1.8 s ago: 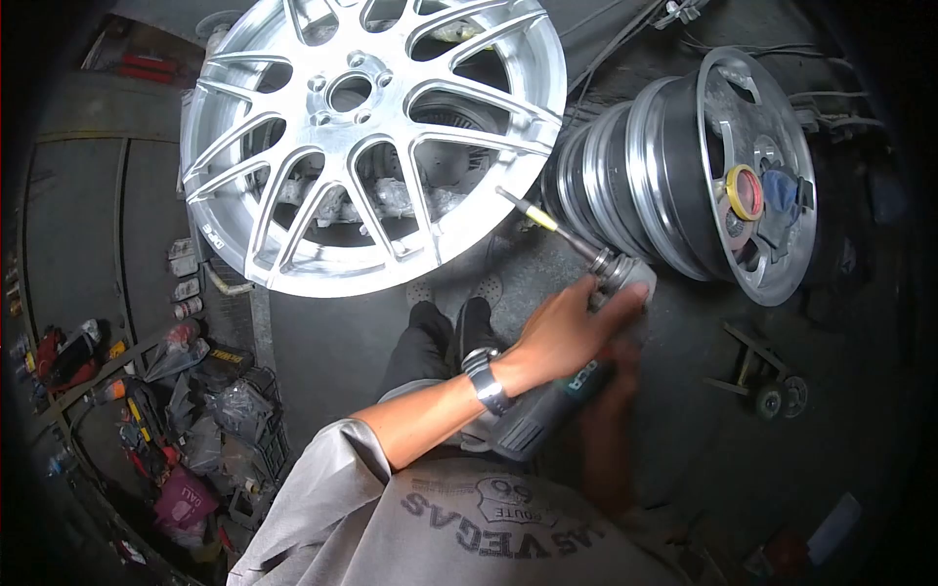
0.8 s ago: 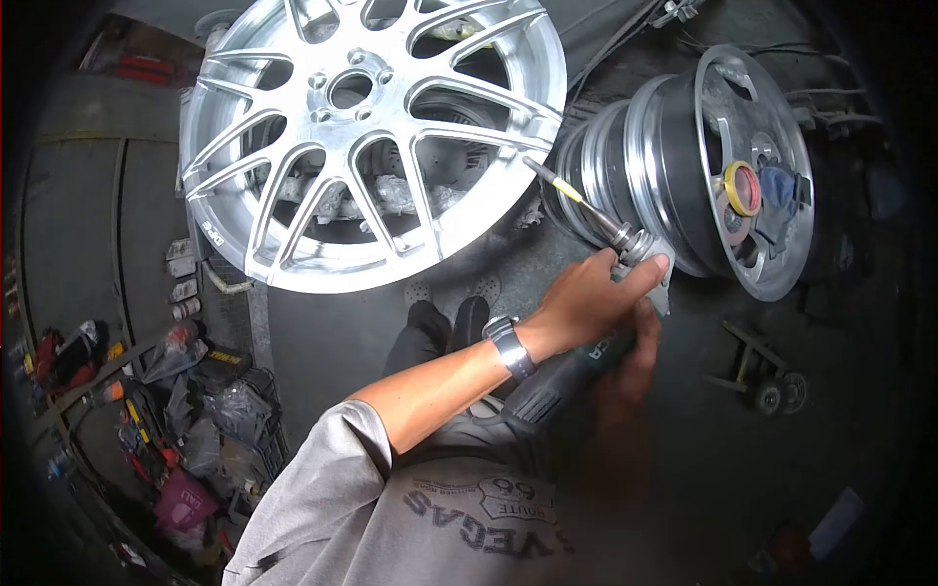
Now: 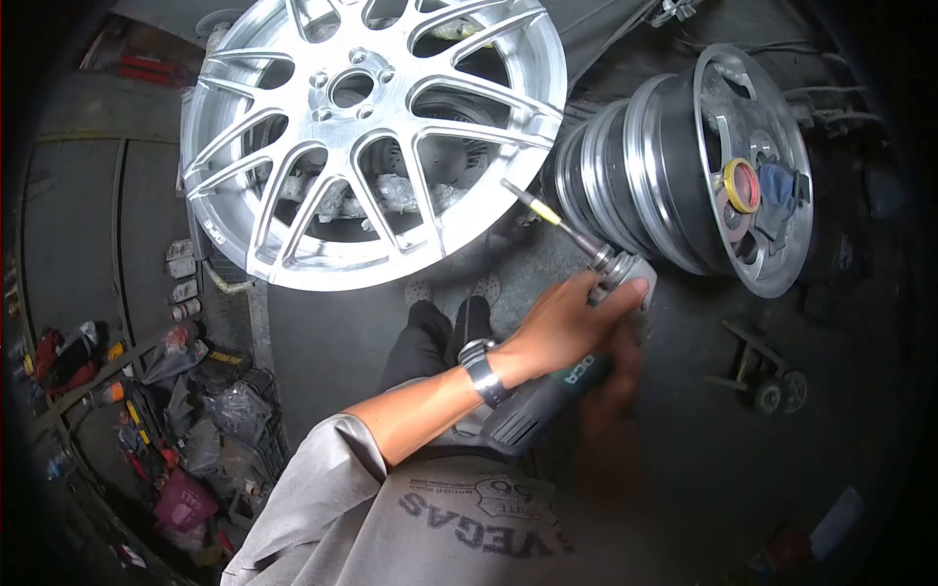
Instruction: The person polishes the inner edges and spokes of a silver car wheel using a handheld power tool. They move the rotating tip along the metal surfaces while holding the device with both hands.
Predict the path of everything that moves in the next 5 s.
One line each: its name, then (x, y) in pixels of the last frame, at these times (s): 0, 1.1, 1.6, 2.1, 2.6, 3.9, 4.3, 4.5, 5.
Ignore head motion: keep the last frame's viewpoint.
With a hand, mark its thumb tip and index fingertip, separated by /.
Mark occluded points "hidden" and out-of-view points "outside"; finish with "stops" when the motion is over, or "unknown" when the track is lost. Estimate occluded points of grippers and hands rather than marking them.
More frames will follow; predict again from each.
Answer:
green and gray angle grinder with polishing tip: (589, 349) (570, 361) (550, 378) (540, 387) (568, 357) (541, 386) (540, 386) (550, 376) (526, 397)
left hand: (634, 287)/(601, 307) (614, 304)/(590, 323) (599, 321)/(570, 342) (585, 329)/(566, 343) (623, 302)/(588, 317) (593, 331)/(566, 350) (591, 332)/(567, 350) (601, 318)/(577, 337) (571, 344)/(551, 357)
right hand: (622, 322)/(596, 298) (593, 354)/(579, 322) (541, 375)/(565, 339) (577, 369)/(559, 329) (551, 352)/(573, 314) (526, 374)/(557, 336) (555, 373)/(559, 334) (549, 361)/(568, 325) (543, 390)/(545, 340)

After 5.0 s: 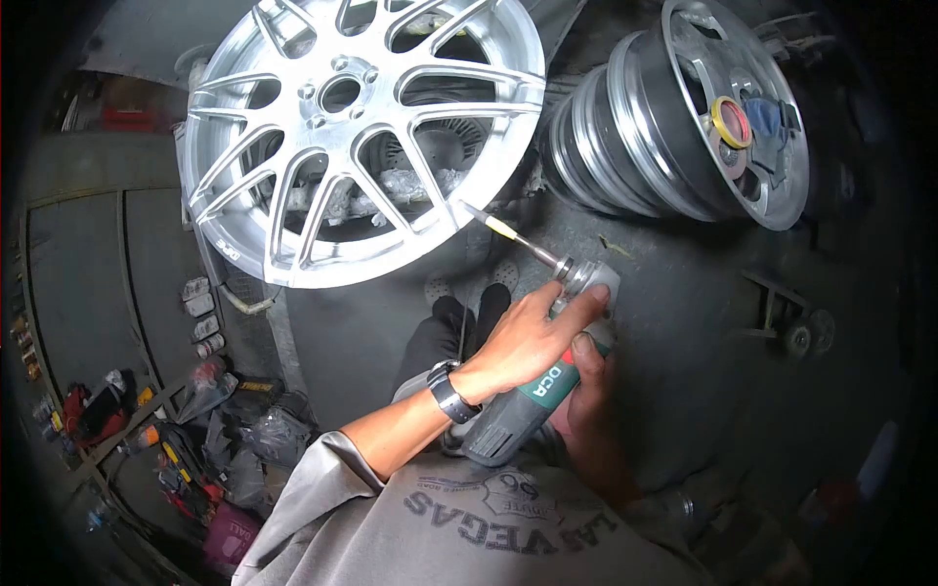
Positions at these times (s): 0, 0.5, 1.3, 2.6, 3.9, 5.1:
green and gray angle grinder with polishing tip: (561, 356) (564, 352) (567, 345) (525, 369) (486, 395) (537, 373)
left hand: (596, 292)/(579, 314) (600, 289)/(580, 316) (606, 284)/(585, 309) (572, 315)/(550, 335) (539, 356)/(515, 357) (576, 325)/(553, 327)
right hand: (577, 344)/(570, 297) (582, 340)/(579, 291) (589, 331)/(581, 293) (545, 360)/(555, 320) (509, 397)/(526, 343) (564, 360)/(541, 322)

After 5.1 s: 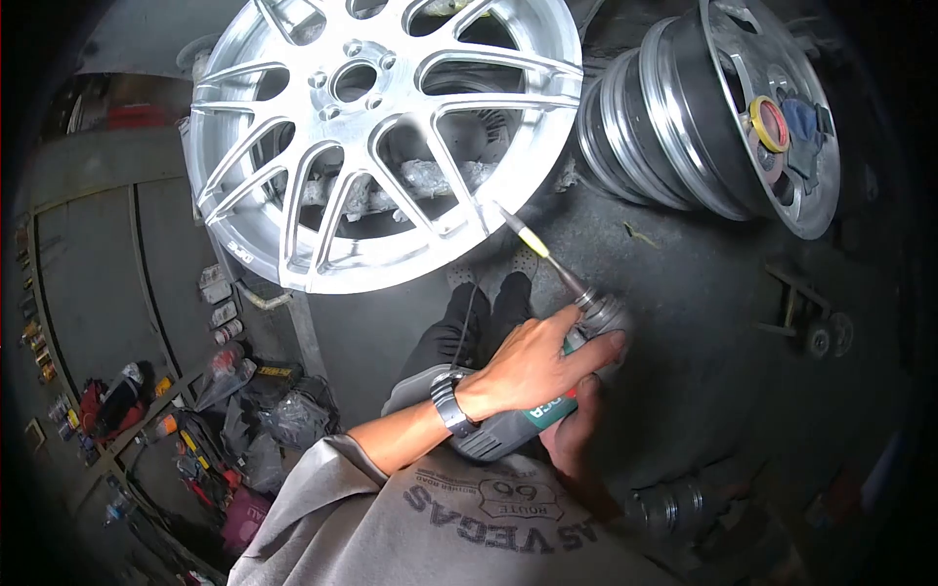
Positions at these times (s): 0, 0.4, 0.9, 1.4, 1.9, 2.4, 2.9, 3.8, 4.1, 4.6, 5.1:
green and gray angle grinder with polishing tip: (564, 385) (569, 385) (629, 332) (671, 271) (618, 347) (616, 350) (670, 271) (572, 420) (530, 431) (528, 408) (548, 395)
left hand: (608, 341)/(583, 337) (614, 339)/(588, 333) (677, 266)/(641, 270) (712, 201)/(665, 206) (660, 282)/(629, 286) (662, 286)/(624, 298) (710, 203)/(670, 219) (620, 403)/(587, 368) (574, 420)/(557, 390) (573, 386)/(554, 375) (591, 371)/(564, 367)
right hand: (593, 374)/(570, 329) (590, 380)/(592, 323) (658, 315)/(642, 278) (712, 254)/(677, 216) (629, 333)/(630, 283) (629, 345)/(619, 311) (708, 251)/(670, 217) (628, 422)/(596, 361) (580, 441)/(553, 384) (575, 406)/(551, 359) (595, 392)/(568, 348)

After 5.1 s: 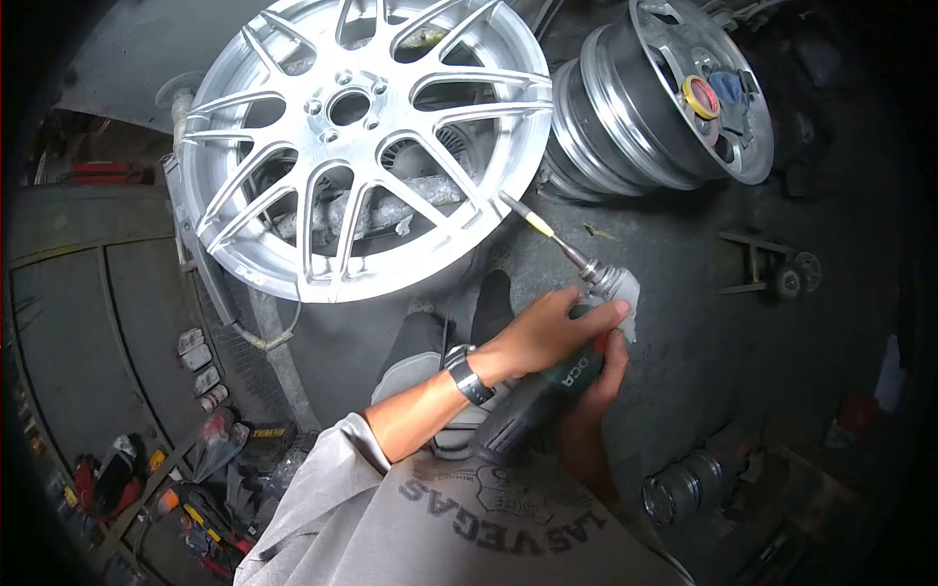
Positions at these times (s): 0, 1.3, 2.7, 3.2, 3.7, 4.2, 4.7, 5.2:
green and gray angle grinder with polishing tip: (582, 350) (554, 357) (526, 354) (540, 351) (551, 351) (558, 360) (565, 364) (571, 357)
left hand: (618, 311)/(587, 325) (594, 320)/(569, 329) (570, 330)/(553, 325) (584, 324)/(561, 321) (598, 324)/(577, 321) (600, 326)/(582, 318) (606, 325)/(582, 312) (607, 318)/(587, 307)
right hand: (622, 334)/(587, 307) (595, 343)/(553, 313) (556, 352)/(541, 314) (570, 347)/(545, 307) (574, 346)/(550, 322) (580, 354)/(557, 332) (566, 366)/(571, 342) (572, 360)/(568, 329)

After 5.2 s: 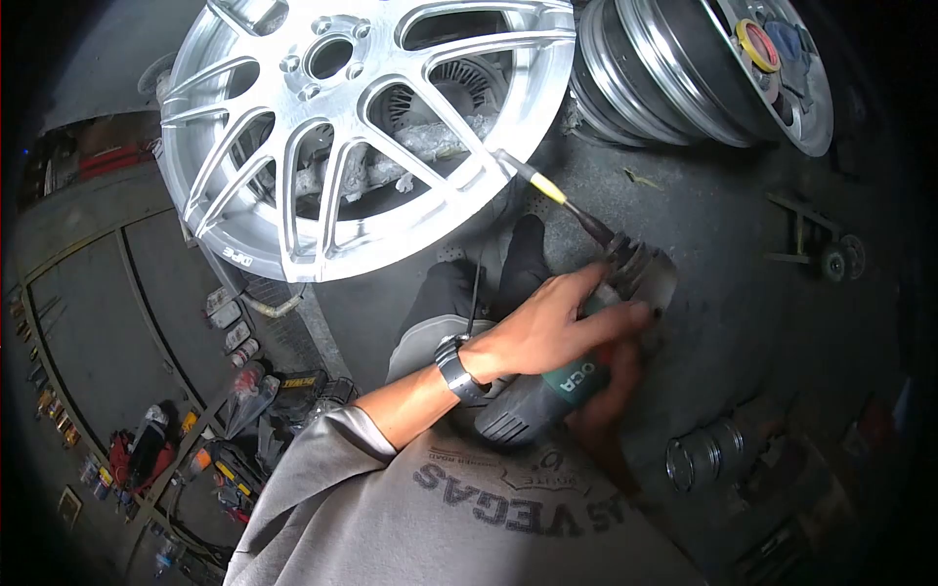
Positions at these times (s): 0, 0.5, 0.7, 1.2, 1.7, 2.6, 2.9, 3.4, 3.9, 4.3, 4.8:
green and gray angle grinder with polishing tip: (589, 350) (594, 341) (587, 352) (597, 343) (605, 333) (608, 339) (614, 337) (626, 319) (640, 304) (650, 295) (658, 271)
left hand: (636, 314)/(615, 289) (633, 309)/(614, 288) (635, 324)/(614, 302) (640, 311)/(618, 288) (643, 307)/(622, 284) (650, 305)/(618, 282) (652, 299)/(634, 277) (656, 281)/(636, 263) (675, 265)/(646, 246) (680, 256)/(656, 235) (696, 228)/(665, 217)
right hand: (590, 354)/(591, 312) (625, 333)/(594, 303) (619, 334)/(593, 308) (622, 333)/(596, 290) (642, 324)/(604, 282) (644, 320)/(606, 275) (647, 313)/(610, 279) (649, 309)/(620, 274) (655, 295)/(634, 257) (659, 299)/(641, 259) (649, 269)/(655, 240)

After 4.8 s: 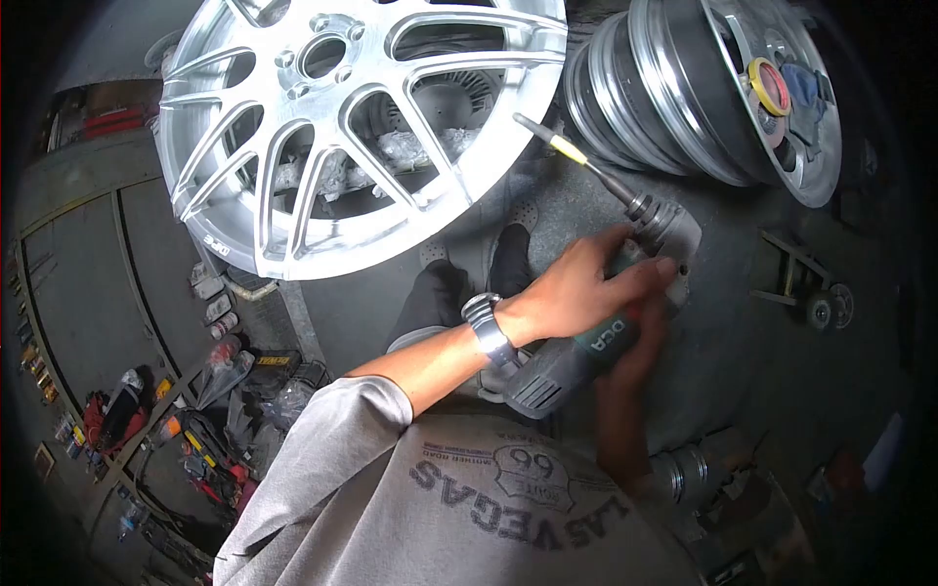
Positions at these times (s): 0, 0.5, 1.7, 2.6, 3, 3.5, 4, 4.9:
green and gray angle grinder with polishing tip: (617, 309) (603, 342) (616, 342) (687, 233) (623, 337) (665, 275) (682, 258) (697, 235)
left hand: (659, 274)/(634, 255) (635, 307)/(623, 270) (640, 311)/(627, 273) (712, 177)/(677, 162) (642, 304)/(627, 270) (684, 234)/(665, 206) (709, 204)/(681, 174) (716, 185)/(688, 166)
right hand: (610, 304)/(622, 276) (607, 333)/(620, 287) (599, 324)/(659, 284) (716, 222)/(685, 201) (627, 319)/(638, 276) (672, 262)/(663, 234) (688, 244)/(685, 220) (720, 218)/(700, 182)

